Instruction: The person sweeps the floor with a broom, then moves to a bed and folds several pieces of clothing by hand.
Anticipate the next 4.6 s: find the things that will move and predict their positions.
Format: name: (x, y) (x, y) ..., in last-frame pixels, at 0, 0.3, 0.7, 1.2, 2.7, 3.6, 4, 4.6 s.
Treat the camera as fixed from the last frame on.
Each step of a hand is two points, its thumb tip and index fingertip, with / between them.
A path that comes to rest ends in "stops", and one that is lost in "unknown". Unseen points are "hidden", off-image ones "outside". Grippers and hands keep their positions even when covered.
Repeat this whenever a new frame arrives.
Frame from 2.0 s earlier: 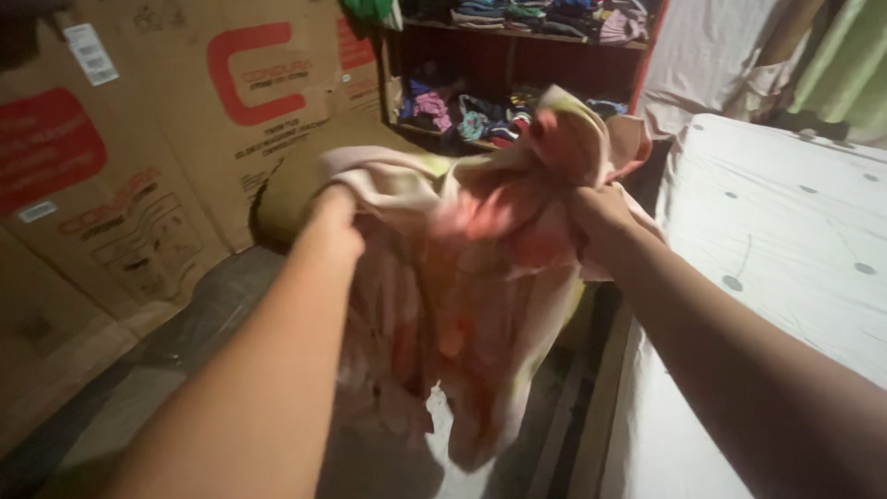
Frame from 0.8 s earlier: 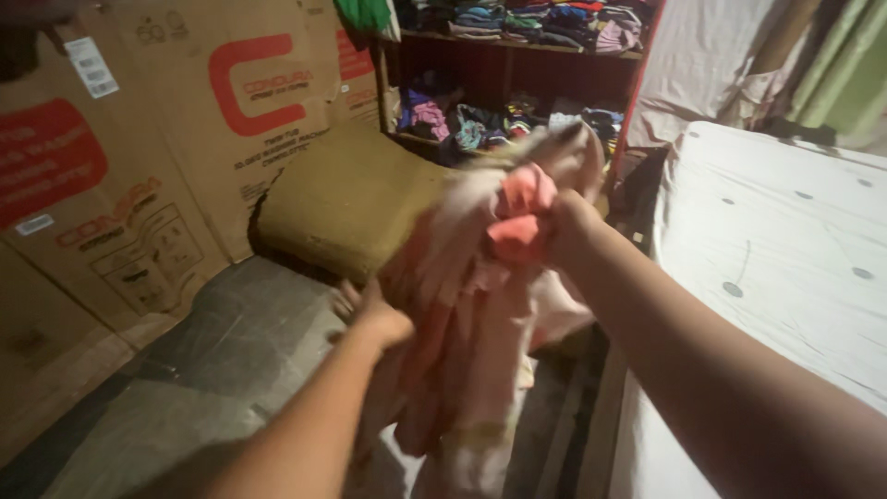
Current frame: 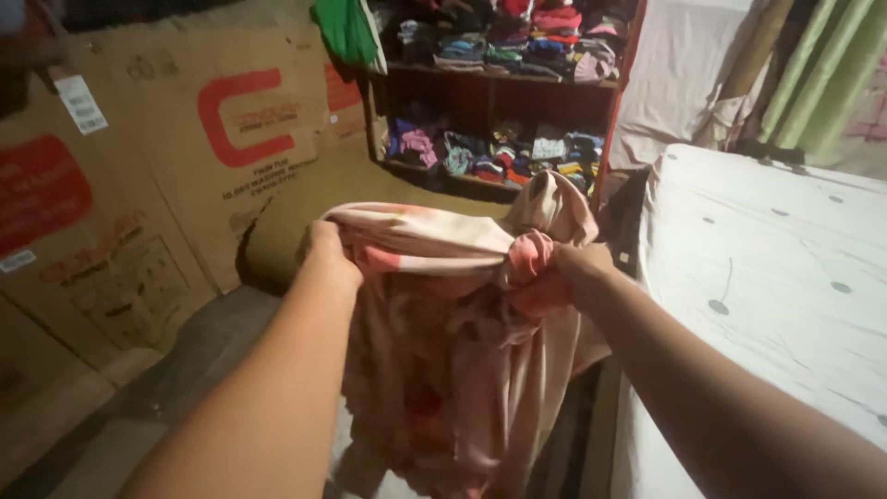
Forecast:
pink floral bedsheet: (464, 319) (465, 292) (473, 309) (452, 307) (435, 314) (449, 290) (461, 335) (441, 283)
left hand: (328, 217)/(348, 215) (435, 164)/(453, 171) (430, 253)/(441, 244) (383, 268)/(382, 267) (358, 184)/(374, 179) (334, 227)/(343, 224) (463, 289)/(463, 281) (401, 168)/(403, 170)
right hand: (522, 247)/(514, 254) (482, 256)/(482, 259) (531, 211)/(526, 211) (546, 223)/(528, 217) (575, 250)/(566, 242) (581, 179)/(573, 177) (446, 209)/(427, 181) (483, 329)/(523, 246)

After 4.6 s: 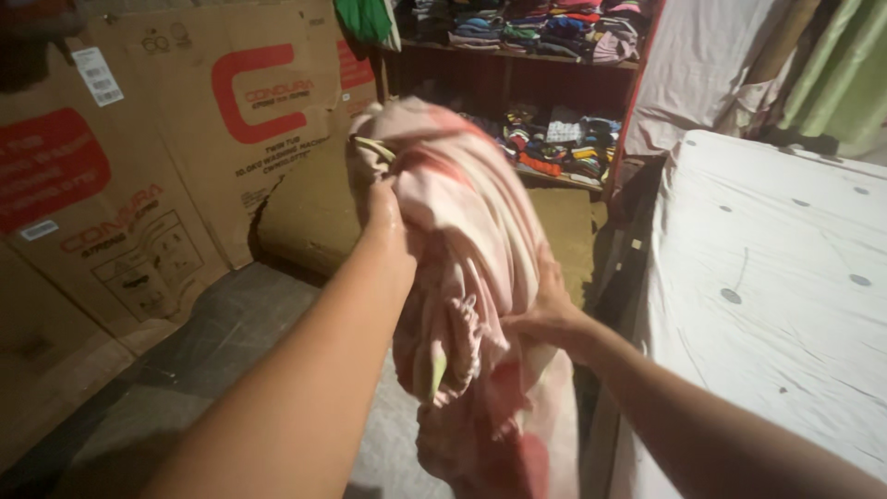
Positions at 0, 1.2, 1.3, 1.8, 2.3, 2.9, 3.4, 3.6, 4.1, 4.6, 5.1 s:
pink floral bedsheet: (464, 277) outside outside outside outside (663, 397) outside outside outside outside outside
left hand: (428, 160)/(429, 161) outside outside outside (794, 414)/(758, 359) (676, 312)/(646, 285) outside/(868, 289) outside outside outside outside
right hand: (505, 324)/(548, 242) outside outside outside outside (648, 384)/(651, 343) outside outside outside outside unknown

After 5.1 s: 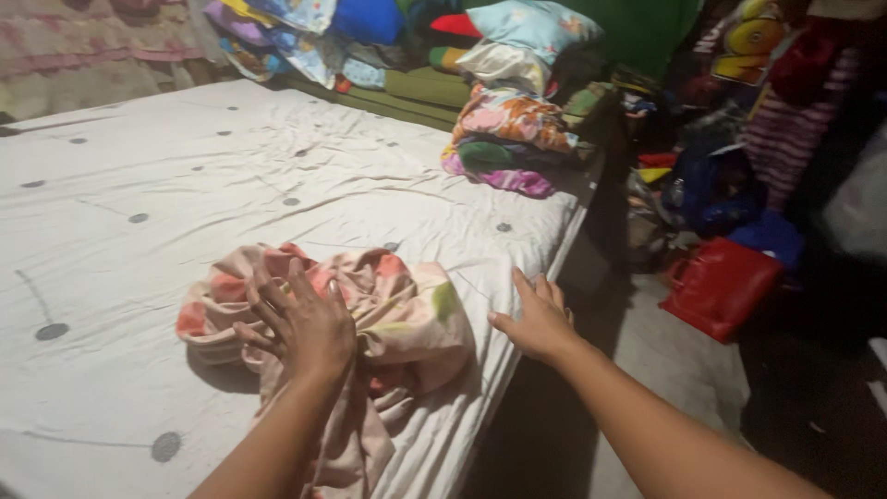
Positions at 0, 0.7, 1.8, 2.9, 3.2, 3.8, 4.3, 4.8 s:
left hand: (335, 288)/(294, 262) (498, 259)/(467, 234) (529, 243)/(505, 215) outside outside outside outside outside
right hand: (491, 320)/(518, 269) (624, 297)/(647, 260) (654, 303)/(690, 268) outside outside unknown

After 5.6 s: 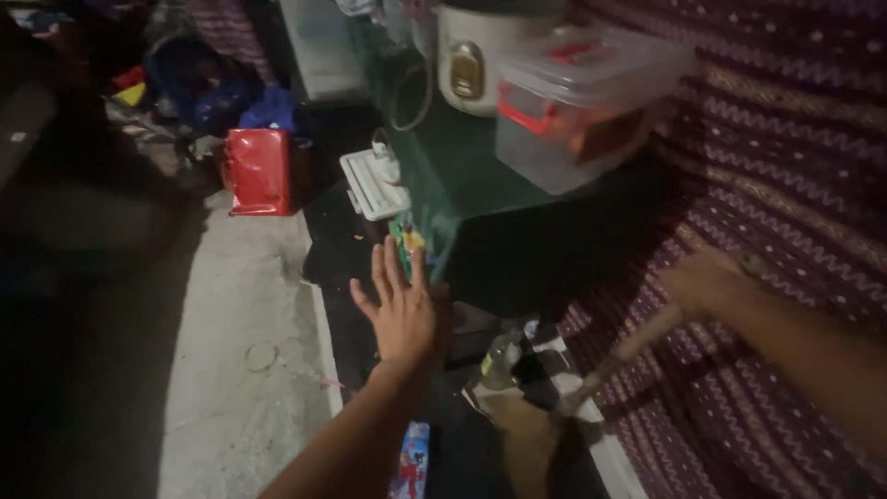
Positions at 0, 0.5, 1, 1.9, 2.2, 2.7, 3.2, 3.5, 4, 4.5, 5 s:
wooden-handled broom: (599, 377) (342, 354) (284, 283) (242, 223) (237, 203) (246, 187) (239, 178) (253, 186) (239, 171) (247, 242) (196, 227)
left hand: (442, 288)/(414, 246) (240, 340)/(203, 290) (170, 272)/(129, 234) (129, 158)/(105, 129) (147, 150)/(124, 123) (165, 128)/(136, 106) (158, 126)/(131, 107) (161, 128)/(125, 115) (187, 131)/(153, 119) (198, 169)/(159, 164) (189, 186)/(146, 181)
right hand: (656, 336)/(689, 313) (455, 335)/(472, 318) (362, 263)/(375, 258) (284, 206)/(294, 218) (254, 188)/(273, 197) (266, 158)/(275, 165) (271, 147)/(277, 150) (268, 159)/(280, 159) (262, 114)/(265, 123) (265, 166)/(267, 171) (230, 171)/(232, 177)

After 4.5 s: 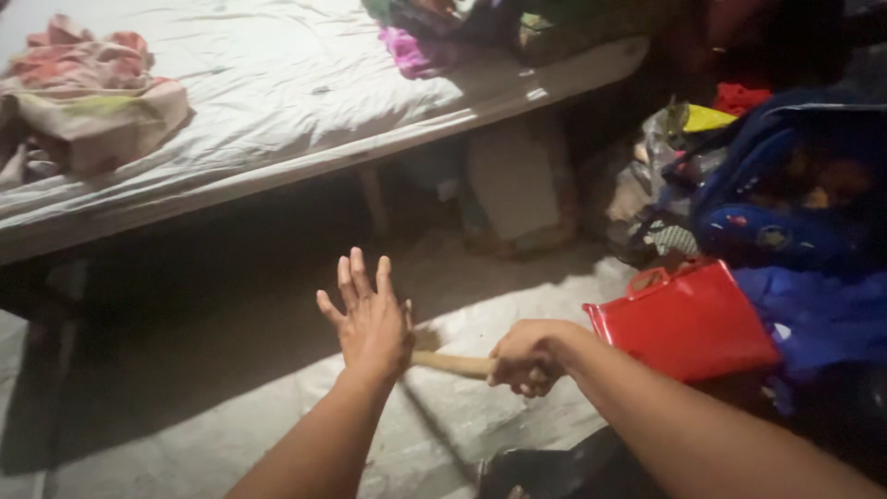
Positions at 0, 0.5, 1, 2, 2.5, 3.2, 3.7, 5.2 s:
wooden-handled broom: (443, 362) (432, 300) (322, 371) (309, 373) (170, 383) outside outside outside
left hand: (408, 306)/(382, 260) (335, 325)/(301, 278) (276, 341)/(226, 293) (211, 442)/(115, 420) (98, 497)/outside outside outside outside
right hand: (499, 384)/(503, 383) (467, 331)/(474, 331) (363, 382)/(381, 381) (363, 409)/(370, 403) (251, 394)/(247, 376) outside outside (68, 423)/(72, 416)

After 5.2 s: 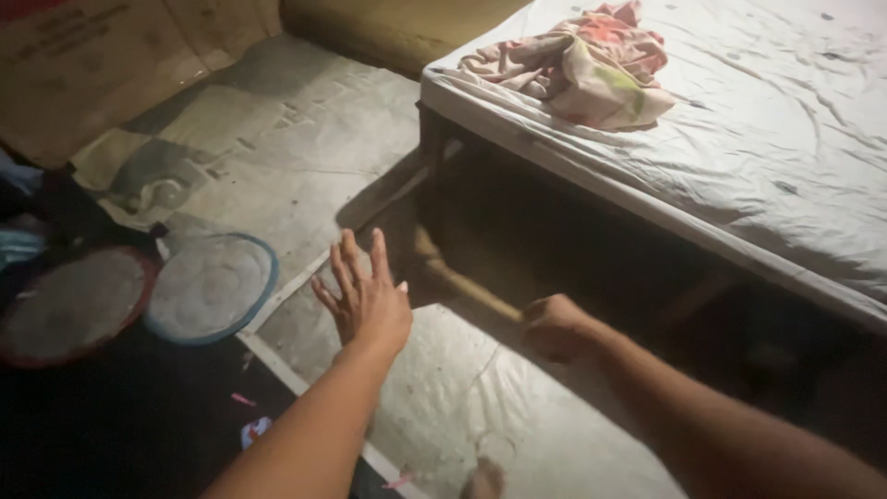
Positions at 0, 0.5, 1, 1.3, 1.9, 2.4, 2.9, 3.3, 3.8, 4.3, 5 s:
wooden-handled broom: (464, 286) (505, 245) (386, 178) (417, 197) (296, 159) (315, 136) (303, 118) (284, 139) (267, 192) (307, 244) (473, 411)
left hand: (405, 289)/(375, 232) (411, 225)/(386, 178) (357, 190)/(327, 147) (317, 183)/(285, 144) (279, 155)/(232, 120) (298, 135)/(246, 101) (279, 122)/(229, 77) (250, 140)/(196, 96) (237, 206)/(162, 187) (313, 293)/(252, 317) outside
right hand: (519, 332)/(514, 322) (516, 267)/(525, 274) (431, 206)/(428, 208) (437, 219)/(440, 220) (328, 157)/(349, 169) (372, 131)/(387, 130) (362, 122)/(378, 125) (370, 123)/(356, 135) (324, 145)/(330, 139) (310, 180)/(306, 160) (408, 328)/(393, 321)

